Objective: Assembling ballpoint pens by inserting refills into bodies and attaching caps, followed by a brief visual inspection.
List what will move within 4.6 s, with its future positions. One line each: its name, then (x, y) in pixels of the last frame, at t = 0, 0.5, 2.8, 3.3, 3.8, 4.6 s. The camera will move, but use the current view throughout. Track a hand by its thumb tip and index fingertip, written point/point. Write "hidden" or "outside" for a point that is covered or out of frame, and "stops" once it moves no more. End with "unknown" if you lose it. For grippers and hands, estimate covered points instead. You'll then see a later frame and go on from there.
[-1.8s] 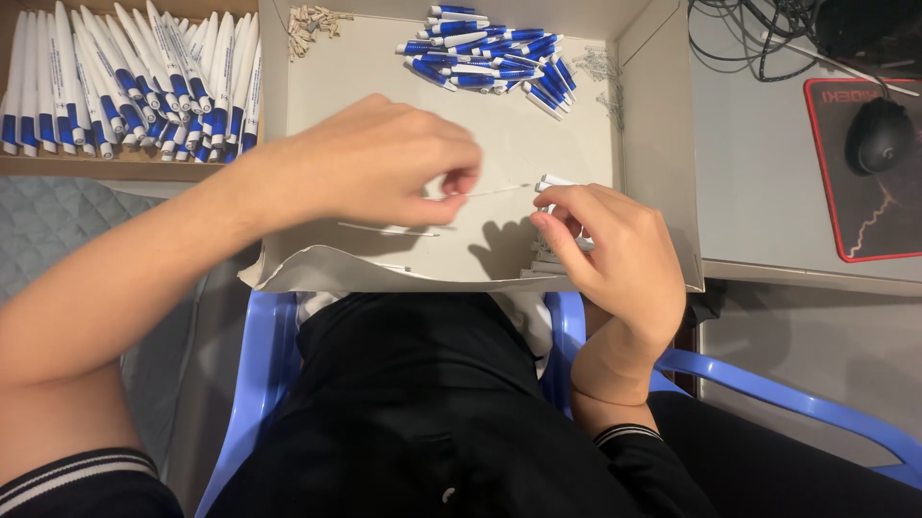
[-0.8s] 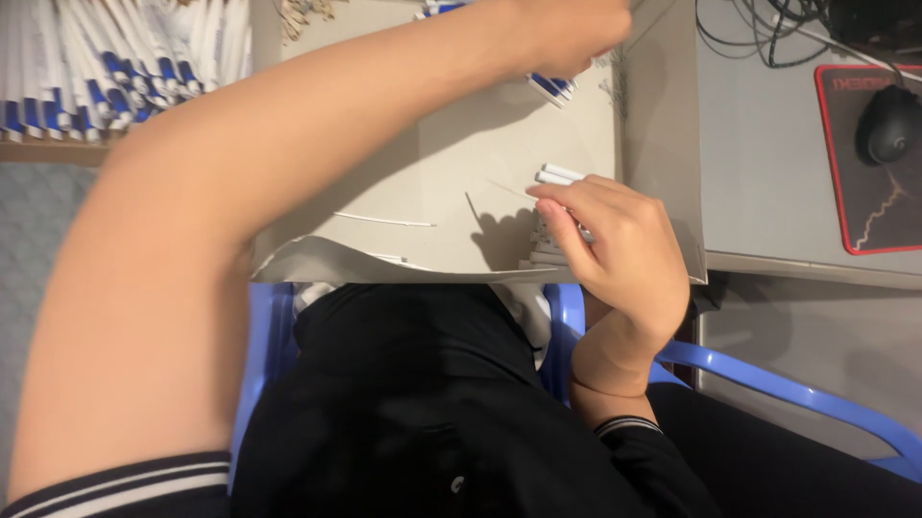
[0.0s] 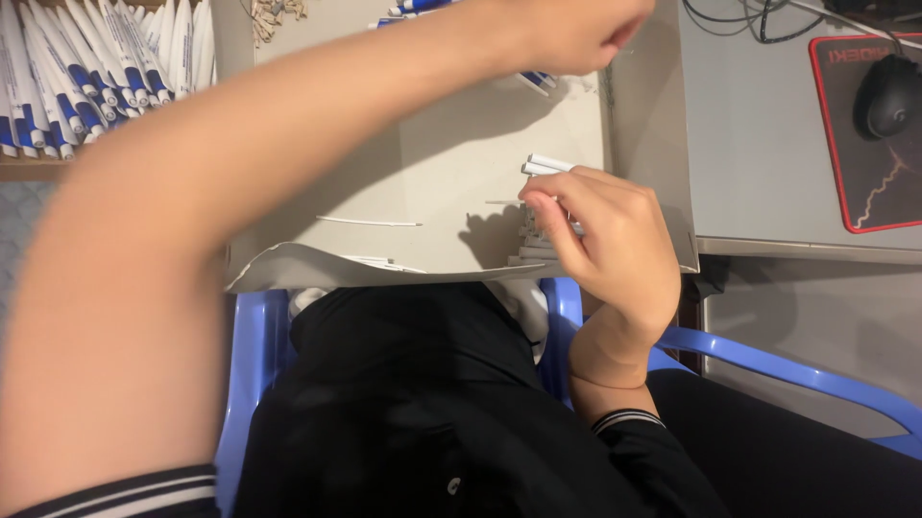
thin white ink refill: (543, 204) (566, 210) (556, 191) (581, 215) (590, 207) (605, 173)
small metal spring: hidden (556, 124) (547, 179) (558, 193) (577, 195) (571, 146)
left hand: (591, 43)/(611, 52) (540, 91)/(529, 101) unknown
right hand: (540, 188)/(534, 204) (579, 179)/(572, 196) (558, 190)/(531, 192) (562, 198)/(572, 195) (591, 209)/(598, 206) (587, 157)/(580, 156)

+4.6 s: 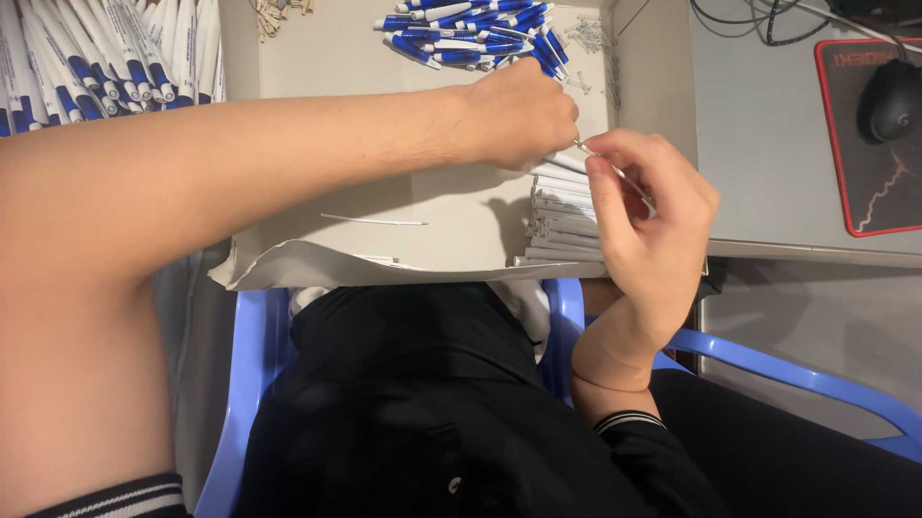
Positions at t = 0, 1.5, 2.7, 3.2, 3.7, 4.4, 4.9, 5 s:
thin white ink refill: (618, 174) (536, 168) hidden hidden hidden hidden hidden hidden
white pen barrel: (555, 164) (510, 166) (551, 174) (553, 191) (540, 183) (541, 183) (543, 180) (546, 176)
left hand: (533, 131)/(532, 142) (504, 171)/(499, 161) (540, 175)/(534, 169) (556, 202)/(570, 159) (514, 141)/(534, 49) (436, 72)/(441, 34) (459, 82)/(459, 62) (454, 83)/(452, 68)
right hand: (600, 158)/(592, 157) (559, 165)/(545, 172) (545, 179)/(545, 163) (545, 192)/(548, 197) (531, 189)/(534, 197) (535, 190)/(546, 207) (538, 189)/(553, 208) (542, 188)/(556, 209)

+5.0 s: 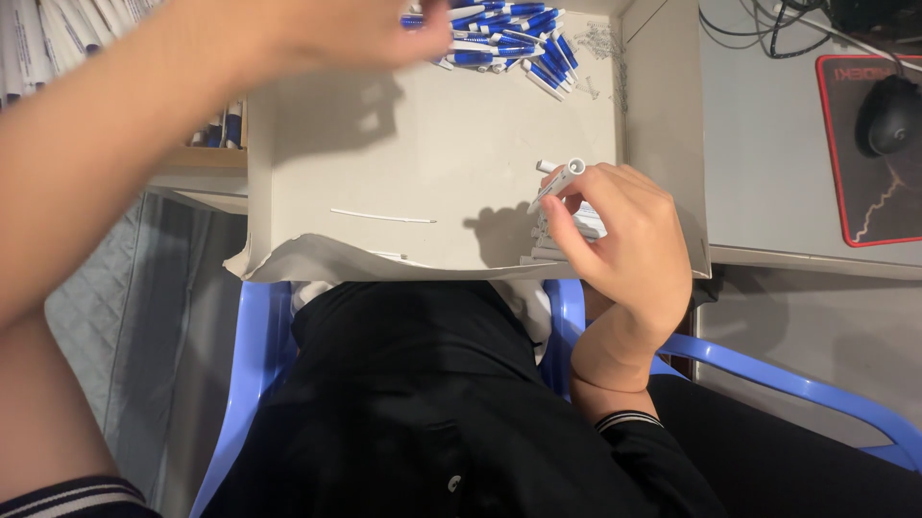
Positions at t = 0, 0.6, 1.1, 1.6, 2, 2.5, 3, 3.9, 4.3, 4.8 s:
blue and white pen cap: hidden hidden hidden hidden hidden hidden hidden (487, 110) (476, 113) (489, 138)
small beige clicker piece: hidden (550, 149) hidden hidden hidden (557, 132) (551, 133) (519, 131) (515, 136) hidden
left hand: (472, 88)/(471, 74) (464, 114)/(494, 132) (456, 101)/(493, 143) (470, 101)/(483, 149) (480, 116)/(474, 162) (526, 123)/(575, 98) (405, 38)/(402, 48) (464, 106)/(482, 104) (456, 114)/(478, 106) (477, 144)/(494, 134)
right hand: (554, 193)/(567, 214) (558, 196)/(561, 203) (556, 199)/(557, 198) (557, 195)/(558, 196) (554, 195)/(555, 193) (563, 188)/(559, 182) (559, 189)/(561, 188) (570, 182)/(558, 177) (570, 184)/(557, 182) (564, 189)/(546, 181)

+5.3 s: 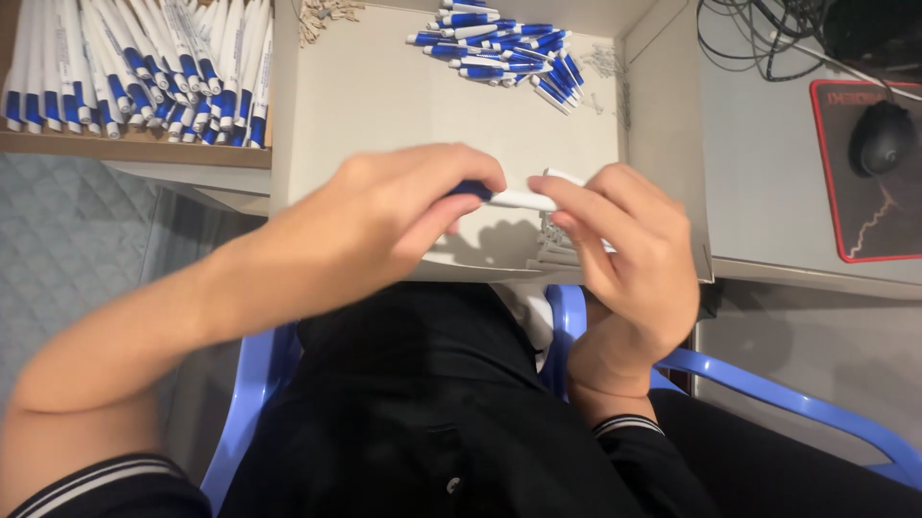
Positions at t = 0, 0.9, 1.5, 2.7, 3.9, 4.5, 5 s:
white pen barrel: (533, 201) (502, 180) (502, 183) (499, 188) (508, 190) (502, 200) (510, 194)
blue and white pen cap: (467, 191) (434, 184) (438, 187) (434, 189) (437, 190) hidden hidden
left hand: (474, 213)/(501, 187) (454, 198)/(458, 168) (455, 199)/(461, 169) (458, 200)/(452, 174) (466, 207)/(451, 181) (460, 204)/(460, 184) (458, 196)/(452, 192)
right hand: (563, 207)/(537, 185) (561, 184)/(545, 177) (567, 186)/(544, 182) (564, 190)/(550, 200) (553, 197)/(550, 188) (562, 195)/(557, 228) (545, 203)/(547, 190)

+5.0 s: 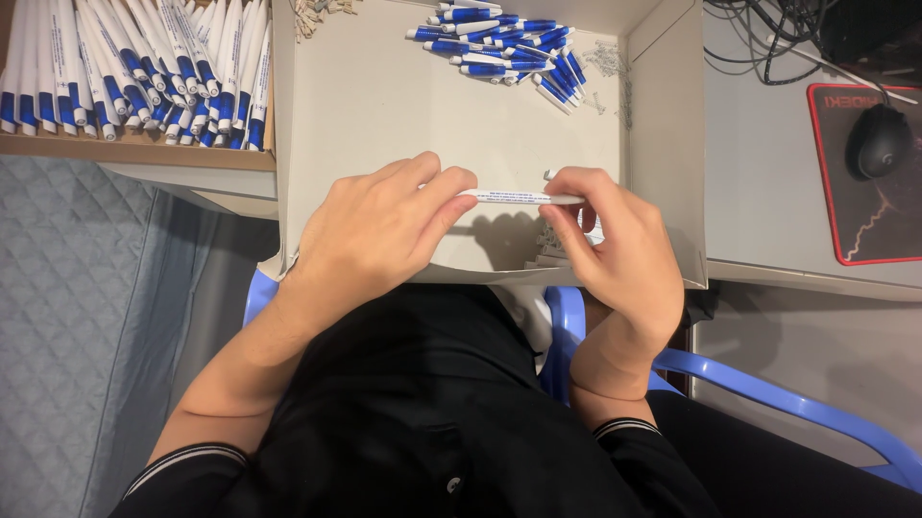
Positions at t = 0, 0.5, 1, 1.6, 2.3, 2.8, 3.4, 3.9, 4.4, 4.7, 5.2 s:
white pen barrel: (516, 197) (510, 201) (512, 203) (505, 204) (515, 201) (506, 206) (507, 205) outside (142, 29) (181, 18) (153, 7)
blue and white pen cap: hidden hidden hidden hidden hidden hidden hidden hidden (138, 85) (166, 76) (146, 45)
left hand: (464, 198)/(458, 194) (470, 212)/(463, 186) (466, 205)/(462, 201) (472, 217)/(459, 194) (464, 206)/(464, 196) (473, 217)/(459, 193) (465, 214)/(465, 192) (221, 68)/(217, 49) (182, 84)/outside (196, 89)/outside (165, 63)/outside
right hand: (551, 206)/(553, 193) (556, 202)/(552, 204) (554, 204)/(550, 212) (547, 205)/(542, 206) (545, 208)/(543, 198) (544, 207)/(541, 207) (552, 208)/(541, 208) (543, 210)/(542, 182) (543, 211)/(538, 191) stops

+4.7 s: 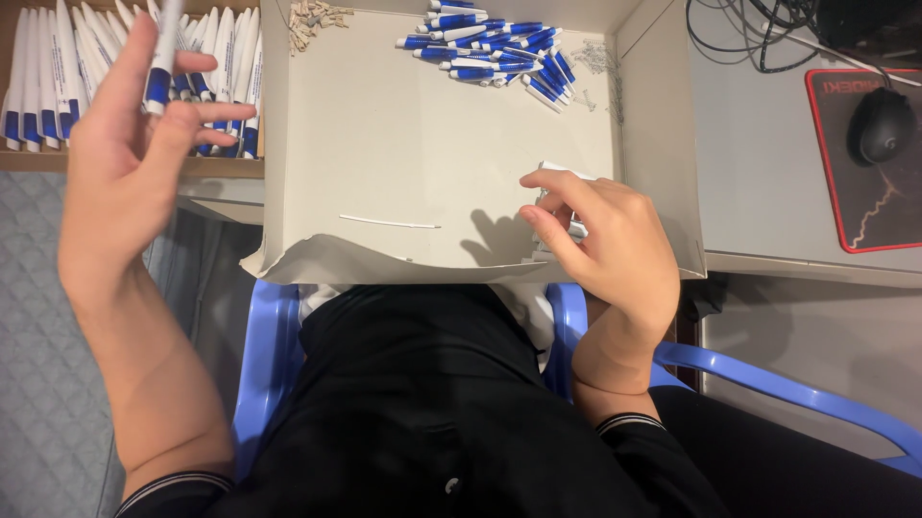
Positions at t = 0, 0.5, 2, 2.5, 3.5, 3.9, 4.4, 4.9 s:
white pen barrel: (169, 32) (141, 22) hidden hidden hidden hidden hidden hidden
blue and white pen cap: (156, 89) (136, 59) hidden hidden hidden hidden hidden hidden
thin white ink refill: (390, 223) (390, 223) (390, 223) (390, 223) (402, 244) (422, 213) (451, 149) (436, 170)
left hand: (185, 100)/(146, 12) (155, 76)/(126, 3) (235, 125)/(241, 100) (386, 195)/(367, 194) (388, 236)/(376, 237) (403, 213)/(392, 214) (441, 165)/(444, 164) (435, 163)/(438, 163)
right hand: (533, 208)/(528, 189) (532, 208)/(529, 190) (561, 294)/(545, 253) (601, 113)/(603, 115) (603, 113)/(610, 114) (593, 120)/(602, 120) (563, 99)/(574, 98) (485, 140)/(468, 138)

